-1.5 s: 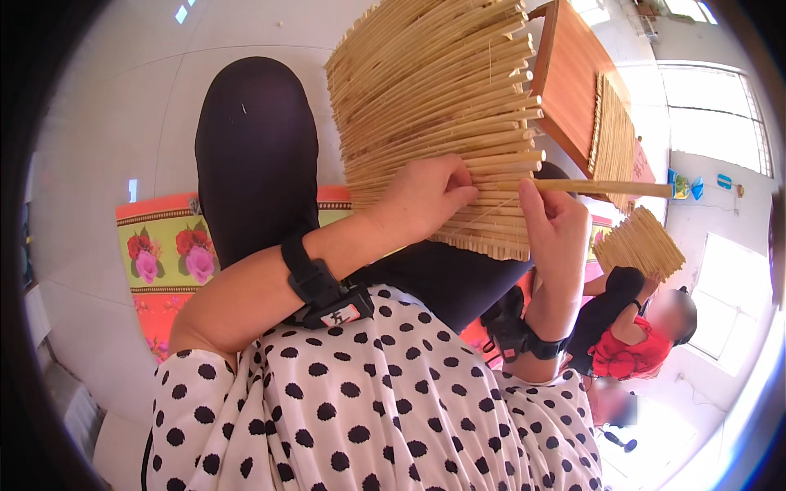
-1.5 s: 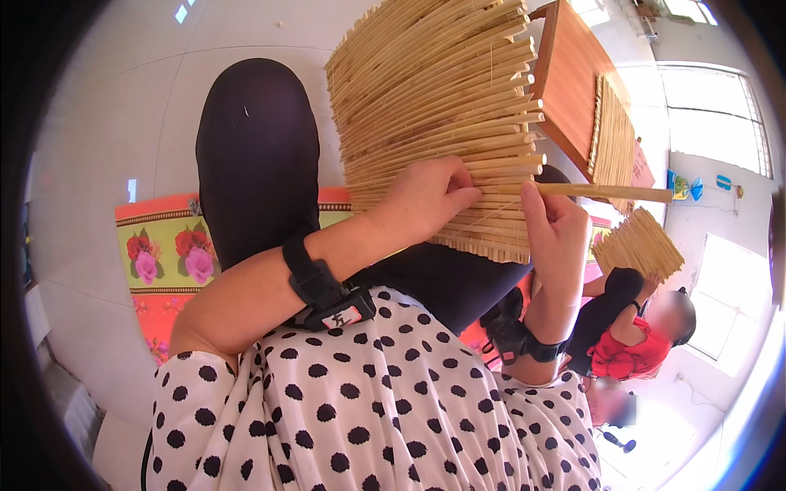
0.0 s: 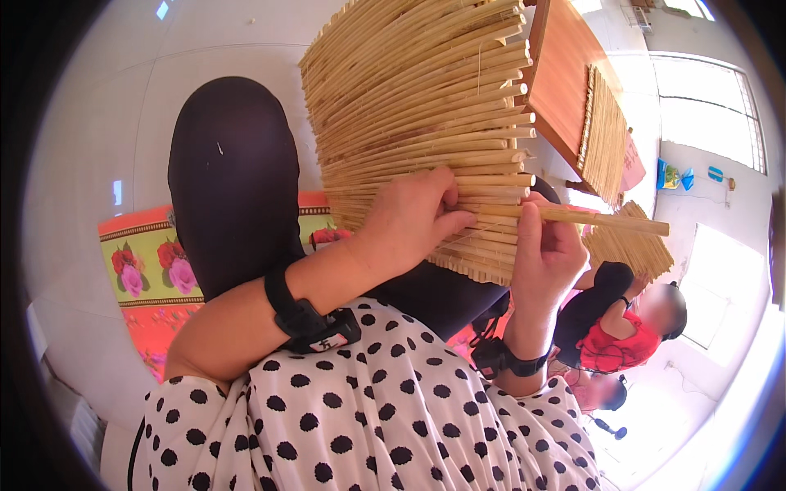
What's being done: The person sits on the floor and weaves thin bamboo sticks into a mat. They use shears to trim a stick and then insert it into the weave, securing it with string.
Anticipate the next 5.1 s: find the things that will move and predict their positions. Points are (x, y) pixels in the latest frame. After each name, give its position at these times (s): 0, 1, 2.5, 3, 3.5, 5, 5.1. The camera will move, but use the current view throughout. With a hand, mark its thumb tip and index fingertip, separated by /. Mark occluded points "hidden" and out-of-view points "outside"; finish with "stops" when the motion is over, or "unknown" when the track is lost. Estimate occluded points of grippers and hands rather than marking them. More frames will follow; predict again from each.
woven bamboo mat: (424, 129) (424, 136) (418, 133) (418, 114) (409, 147) (399, 89) (388, 80)
single bamboo stick: (571, 217) (573, 236) (577, 221) (568, 198) (535, 236) (544, 244) (540, 245)
left hand: (467, 217)/(444, 204) (474, 219)/(449, 202) (472, 215)/(461, 207) (465, 206)/(450, 198) (429, 233)/(418, 217) (478, 246)/(470, 223) (478, 250)/(468, 228)
right hand: (523, 207)/(527, 198) (531, 218)/(536, 214) (537, 213)/(543, 199) (485, 234)/(497, 219) (457, 267)/(461, 246) (428, 239)/(443, 255) (432, 240)/(447, 258)

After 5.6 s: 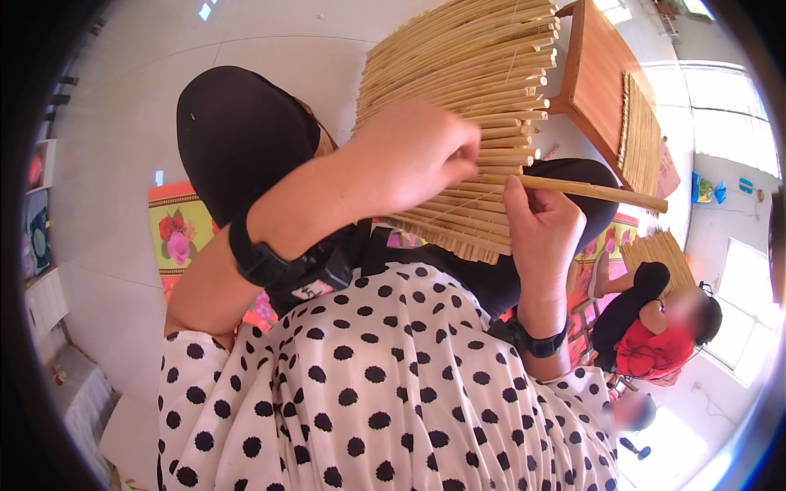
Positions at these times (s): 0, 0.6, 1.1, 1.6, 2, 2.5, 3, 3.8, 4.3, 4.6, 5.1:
woven bamboo mat: (464, 104) (450, 105) (452, 100) (460, 121) (463, 122) (452, 121) (440, 106) (447, 97) (467, 94) (518, 60) (503, 80)
single bamboo stick: (571, 188) (577, 187) (579, 191) (589, 214) (592, 214) (581, 184) (570, 113) (557, 115) (559, 151) (590, 159) (573, 157)
needle with white string: hidden hidden hidden hidden hidden hidden hidden (388, 175) (424, 114) (522, 136) (492, 181)
left hand: (469, 173)/(458, 161) (474, 178)/(457, 165) (462, 168)/(454, 162) (461, 217)/(459, 205) (457, 211)/(453, 209) (422, 208)/(422, 199) (403, 214)/(392, 195) (387, 149)/(382, 164) (399, 70)/(412, 100) (504, 69)/(524, 108) (468, 149)/(487, 134)
right hand: (512, 179)/(514, 188) (502, 179)/(504, 183) (517, 191)/(513, 190) (536, 220)/(534, 206) (532, 224)/(537, 198) (521, 198)/(525, 185) (505, 142)/(508, 132) (494, 146)/(494, 141) (526, 185)/(525, 184) (471, 218)/(461, 191) (492, 237)/(488, 171)

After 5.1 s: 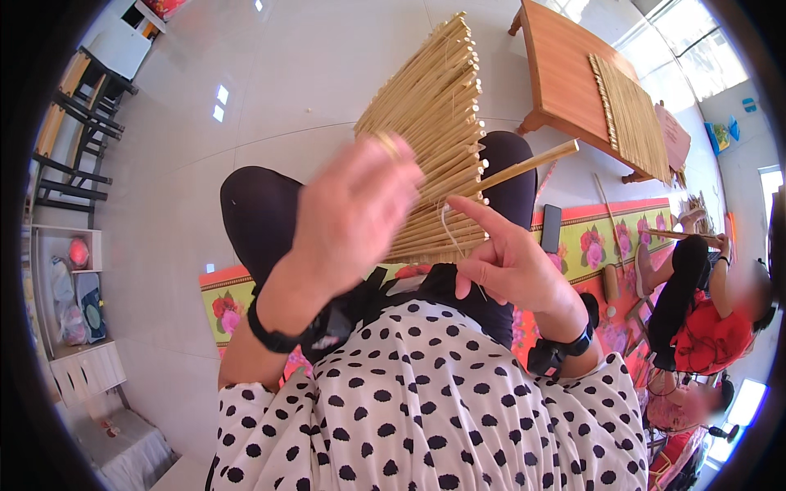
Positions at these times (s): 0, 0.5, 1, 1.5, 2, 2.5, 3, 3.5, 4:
woven bamboo mat: (432, 129) (419, 153) (420, 157) (428, 145) (423, 160) stops
single bamboo stick: (521, 168) (524, 168) (533, 174) (550, 189) (545, 198) stops
needle with white string: (445, 218) (473, 263) (325, 149) (412, 165) (447, 200) (442, 203) (442, 203) (433, 199) (444, 203)
left hand: (410, 201)/(415, 185) (443, 257)/(443, 247) (289, 132)/(302, 123) (393, 166)/(401, 171) (430, 213)/(426, 211) (419, 222)/(418, 217) (415, 225)/(417, 220) (416, 197)/(416, 192) (463, 208)/(449, 202)
right hand: (463, 265)/(452, 210) (495, 249)/(488, 217) (481, 197)/(492, 199) (487, 197)/(495, 198) (490, 205)/(496, 208) stops

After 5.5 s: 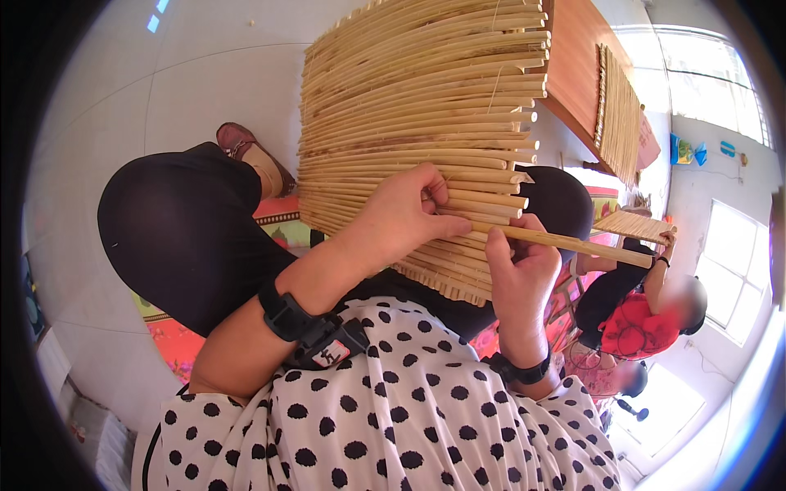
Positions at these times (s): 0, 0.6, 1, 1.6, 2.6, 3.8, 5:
left hand: (464, 230)/(438, 206) (462, 230)/(421, 207) (465, 228)/(430, 205) (457, 227)/(428, 204) (468, 231)/(431, 211) (465, 228)/(428, 205) (444, 231)/(445, 227)
right hand: (490, 228)/(497, 234) (505, 230)/(500, 231) (514, 231)/(523, 225) (506, 235)/(509, 231) (519, 230)/(518, 216) (503, 223)/(502, 224) (505, 222)/(504, 227)

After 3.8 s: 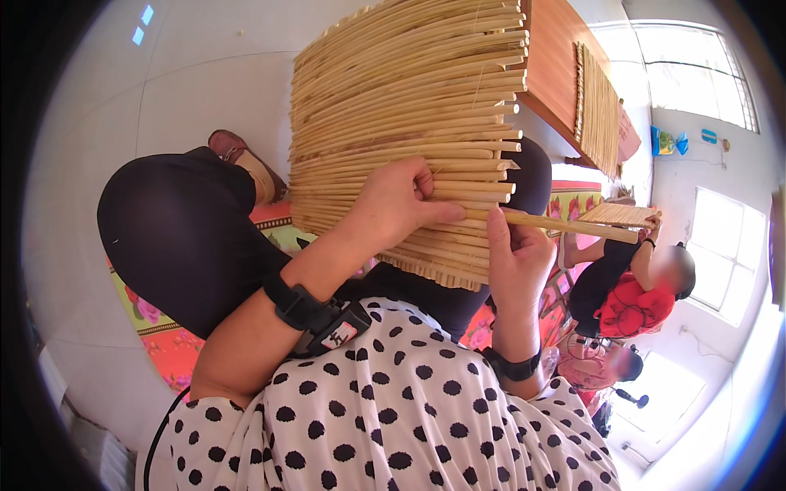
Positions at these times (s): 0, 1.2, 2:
left hand: (455, 217)/(419, 198) (436, 218)/(437, 214) (431, 222)/(440, 212)

